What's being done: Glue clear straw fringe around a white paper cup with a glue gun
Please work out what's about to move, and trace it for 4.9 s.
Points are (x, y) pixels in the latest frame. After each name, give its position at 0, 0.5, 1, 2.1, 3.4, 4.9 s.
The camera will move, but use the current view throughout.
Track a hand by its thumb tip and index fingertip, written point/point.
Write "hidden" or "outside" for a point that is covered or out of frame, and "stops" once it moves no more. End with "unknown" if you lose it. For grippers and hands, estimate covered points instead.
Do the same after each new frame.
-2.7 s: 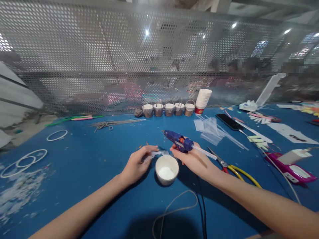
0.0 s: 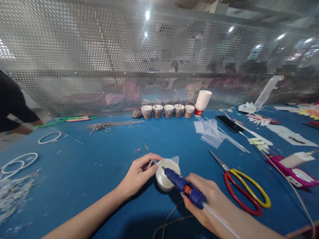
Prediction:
white paper cup with clear straw fringe: (167, 175) (167, 176) (167, 176) (167, 176) (168, 177) (174, 191)
blue hot glue gun: (185, 187) (183, 187) (182, 189) (180, 190) (180, 192) (197, 187)
left hand: (158, 165)/(163, 163) (159, 166)/(163, 164) (160, 166)/(162, 163) (161, 166)/(163, 165) (161, 167)/(163, 165) (148, 138)/(157, 143)
right hand: (189, 196)/(186, 196) (189, 194)/(183, 193) (186, 193)/(183, 193) (191, 192)/(185, 197) (189, 195)/(187, 201) (194, 190)/(193, 193)

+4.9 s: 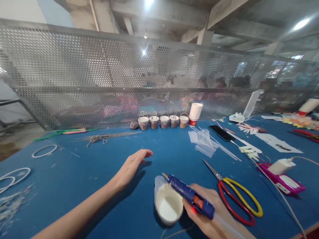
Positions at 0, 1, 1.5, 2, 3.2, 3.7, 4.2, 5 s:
white paper cup with clear straw fringe: (168, 204) (168, 204) (168, 204) (168, 204) (159, 201) (150, 183) (152, 186) (155, 191)
blue hot glue gun: (191, 197) (204, 199) (207, 204) (213, 206) (216, 172) (178, 176) (172, 174) (172, 174)
left hand: (145, 149)/(153, 154) (158, 131)/(157, 127) (151, 138)/(149, 134) (152, 156)/(155, 150) (150, 192)/(154, 183) (138, 178)/(142, 168) (144, 178)/(143, 172) (152, 179)/(153, 175)
right hand: (189, 201)/(187, 203) (190, 195)/(187, 199) (191, 196)/(188, 200) (195, 200)/(194, 207) (204, 174)/(200, 181) (188, 184)/(182, 177) (175, 187)/(165, 182) (170, 194)/(164, 198)

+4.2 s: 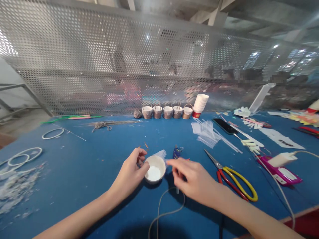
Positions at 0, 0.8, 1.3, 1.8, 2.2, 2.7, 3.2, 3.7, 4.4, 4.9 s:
white paper cup with clear straw fringe: (155, 169) (157, 174) (158, 180) (158, 178) (157, 177) (158, 178) (157, 179) (157, 181) stops
left hand: (147, 162)/(147, 157) (155, 163)/(156, 160) (155, 169)/(154, 166) (142, 162)/(146, 166) (145, 167)/(153, 165) (148, 164)/(156, 163) (146, 169)/(151, 173) stops
right hand: (177, 171)/(167, 166) (172, 177)/(166, 180) (174, 181)/(168, 184) (173, 182)/(167, 184) (172, 181)/(166, 183) (173, 183)/(168, 186) (172, 183)/(165, 184) (157, 162)/(156, 165) (155, 164)/(159, 169) (155, 165)/(155, 163)

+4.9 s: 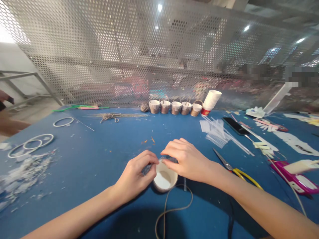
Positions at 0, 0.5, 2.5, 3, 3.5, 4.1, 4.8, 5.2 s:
white paper cup with clear straw fringe: (165, 177) (164, 177) (149, 168) (153, 167) (153, 172) (161, 173) (163, 174) (164, 174)
left hand: (153, 164)/(159, 168) (153, 163)/(155, 166) (150, 156)/(151, 154) (152, 157)/(151, 154) (153, 160)/(155, 157) (154, 163)/(156, 161) (158, 160)/(158, 161) (154, 160)/(148, 163)

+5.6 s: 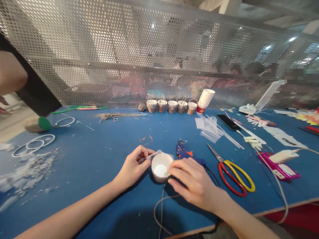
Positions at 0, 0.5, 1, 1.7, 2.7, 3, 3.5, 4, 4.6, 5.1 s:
blue hot glue gun: (184, 153) (185, 155) (193, 151) (179, 183) (176, 184) (175, 184) (174, 185) (174, 184) (173, 185) (188, 197)
left hand: (151, 156)/(145, 160) (153, 158)/(154, 156) (153, 161)/(154, 158) (156, 163)/(157, 159) (157, 164)/(158, 160) stops
right hand: (176, 175)/(170, 173) (195, 163)/(189, 155) (197, 157)/(194, 148) (188, 186)/(181, 187) (185, 183)/(183, 188) (185, 184)/(182, 188) (187, 185)/(182, 189) (191, 186)/(182, 190) (187, 187)/(181, 191) (194, 199)/(190, 203)

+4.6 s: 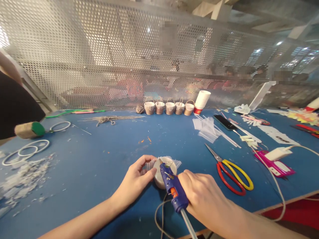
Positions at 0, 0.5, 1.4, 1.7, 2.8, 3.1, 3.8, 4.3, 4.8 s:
white paper cup with clear straw fringe: (164, 173) (165, 173) (166, 173) (166, 174) (167, 174) (166, 175) (165, 175) (163, 176) (155, 176)
blue hot glue gun: (174, 187) (189, 199) (187, 156) (185, 147) stops
left hand: (158, 167)/(158, 163) (158, 168)/(158, 163) (156, 168)/(160, 164) (155, 169)/(160, 166) (155, 168)/(159, 166) (156, 167)/(160, 166) (155, 164)/(158, 160) (153, 166)/(150, 168) (151, 162)/(153, 165)
right hand: (188, 188)/(182, 193) (195, 200)/(191, 204) (193, 161)/(188, 154) (167, 157)/(164, 161) (165, 160)/(162, 158) (160, 160)/(164, 162) (176, 160)/(174, 161) (173, 186)/(172, 186) (171, 161)/(172, 168)

